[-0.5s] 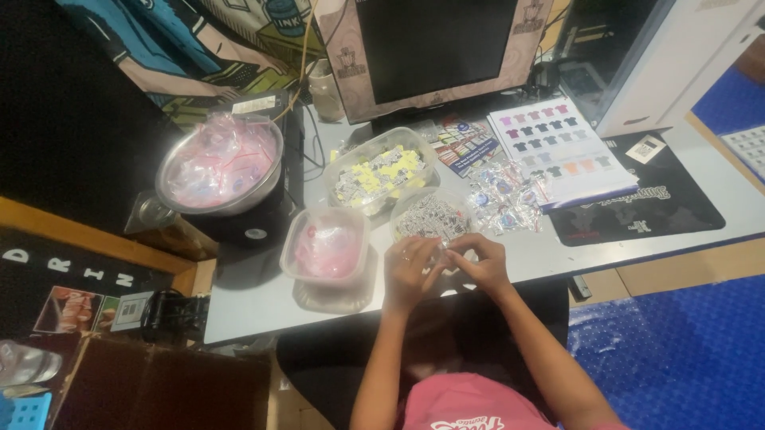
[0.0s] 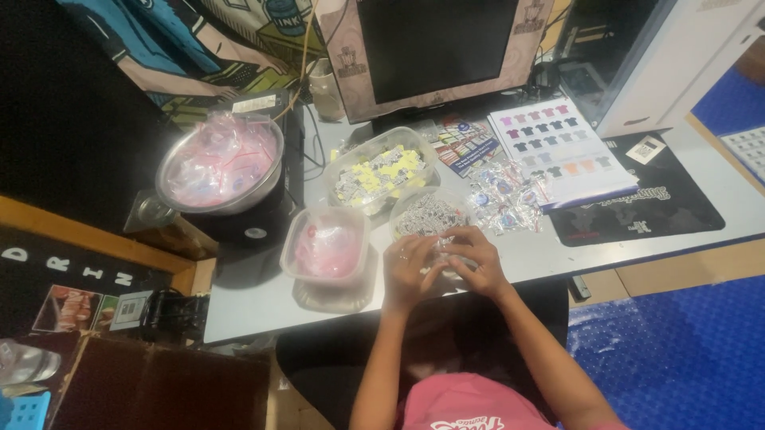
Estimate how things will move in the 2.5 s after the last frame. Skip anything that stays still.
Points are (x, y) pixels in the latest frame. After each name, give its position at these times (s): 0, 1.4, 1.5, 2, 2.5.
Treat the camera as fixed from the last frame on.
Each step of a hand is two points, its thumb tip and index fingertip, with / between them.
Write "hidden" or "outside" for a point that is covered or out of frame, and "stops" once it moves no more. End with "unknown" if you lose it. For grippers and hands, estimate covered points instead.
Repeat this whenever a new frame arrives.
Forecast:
left hand: (450, 263)/(436, 238) (447, 265)/(432, 241) (448, 265)/(433, 241) (443, 257)/(425, 234) (436, 250)/(415, 228)
right hand: (448, 259)/(439, 249) (444, 264)/(432, 256) (446, 264)/(432, 256) (461, 245)/(447, 234) (447, 244)/(451, 255)

